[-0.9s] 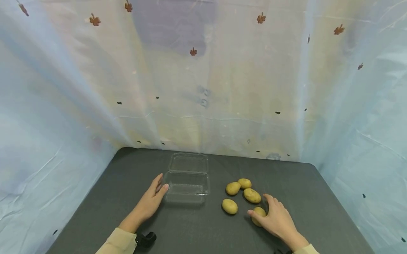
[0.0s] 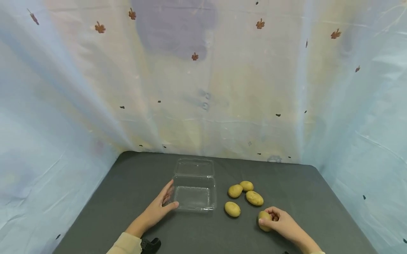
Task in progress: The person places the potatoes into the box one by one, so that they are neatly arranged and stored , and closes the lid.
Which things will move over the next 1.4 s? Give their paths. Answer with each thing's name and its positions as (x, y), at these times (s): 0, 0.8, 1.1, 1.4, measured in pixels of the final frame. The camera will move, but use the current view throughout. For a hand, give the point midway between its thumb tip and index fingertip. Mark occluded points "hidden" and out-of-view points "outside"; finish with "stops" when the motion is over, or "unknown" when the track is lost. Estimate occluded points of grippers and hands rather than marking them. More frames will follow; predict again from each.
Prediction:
round brownish potato: (265, 221) (264, 222) (265, 220) (265, 211)
right hand: (259, 218) (259, 219) (261, 217) (260, 206)

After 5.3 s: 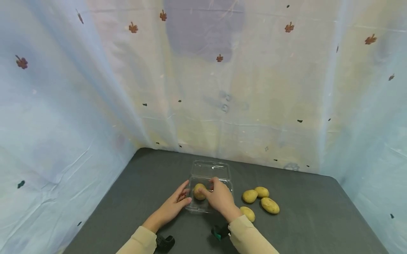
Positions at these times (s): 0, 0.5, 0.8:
right hand: (202, 186) (250, 187) unknown

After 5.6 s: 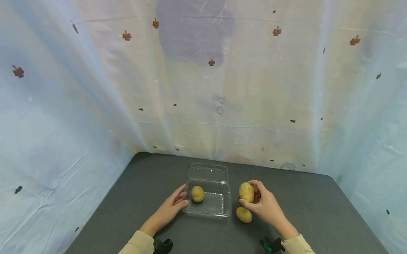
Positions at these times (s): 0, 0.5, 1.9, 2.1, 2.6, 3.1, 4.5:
long yellow potato: (247, 193) (236, 191) (209, 191) (208, 192) (208, 195) stops
right hand: (241, 193) (230, 191) (203, 191) (203, 192) (203, 196) (203, 195) (244, 195)

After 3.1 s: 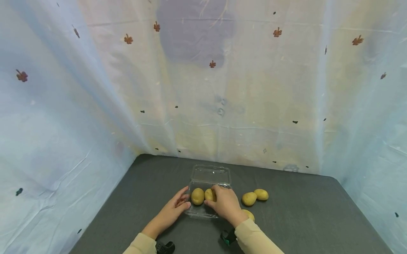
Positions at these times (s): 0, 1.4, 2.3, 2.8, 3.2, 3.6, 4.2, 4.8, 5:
small yellow potato: (261, 195) hidden (262, 194) (261, 196) (261, 197) (262, 196) (253, 190) (242, 193) (240, 194)
right hand: (205, 196) (246, 197) (255, 194) (257, 196) (257, 198) (258, 197) (249, 191) (237, 194) (235, 195)

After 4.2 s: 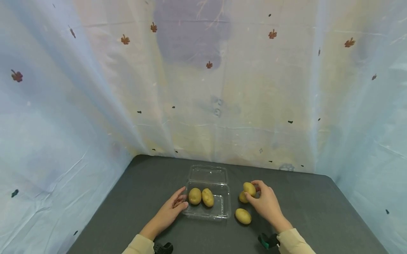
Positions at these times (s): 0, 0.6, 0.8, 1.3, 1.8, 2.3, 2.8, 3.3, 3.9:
small yellow potato: (249, 189) (239, 192) (237, 193) (235, 193) (230, 190) (224, 189) (223, 190) (222, 190) (218, 203)
right hand: (246, 190) (234, 193) (232, 194) (231, 194) (225, 191) (219, 190) stops

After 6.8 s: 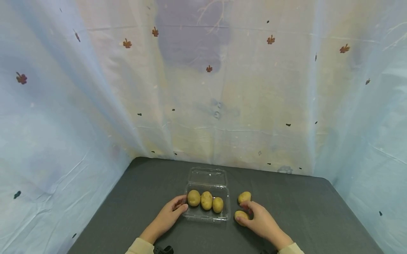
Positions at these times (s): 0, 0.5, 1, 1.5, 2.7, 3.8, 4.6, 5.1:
oval yellow potato: (242, 217) (242, 217) (243, 213) (236, 204) (206, 203) (197, 211) stops
right hand: (235, 212) (234, 218) (236, 213) (229, 204) (200, 203) (209, 199) (223, 197) (224, 198)

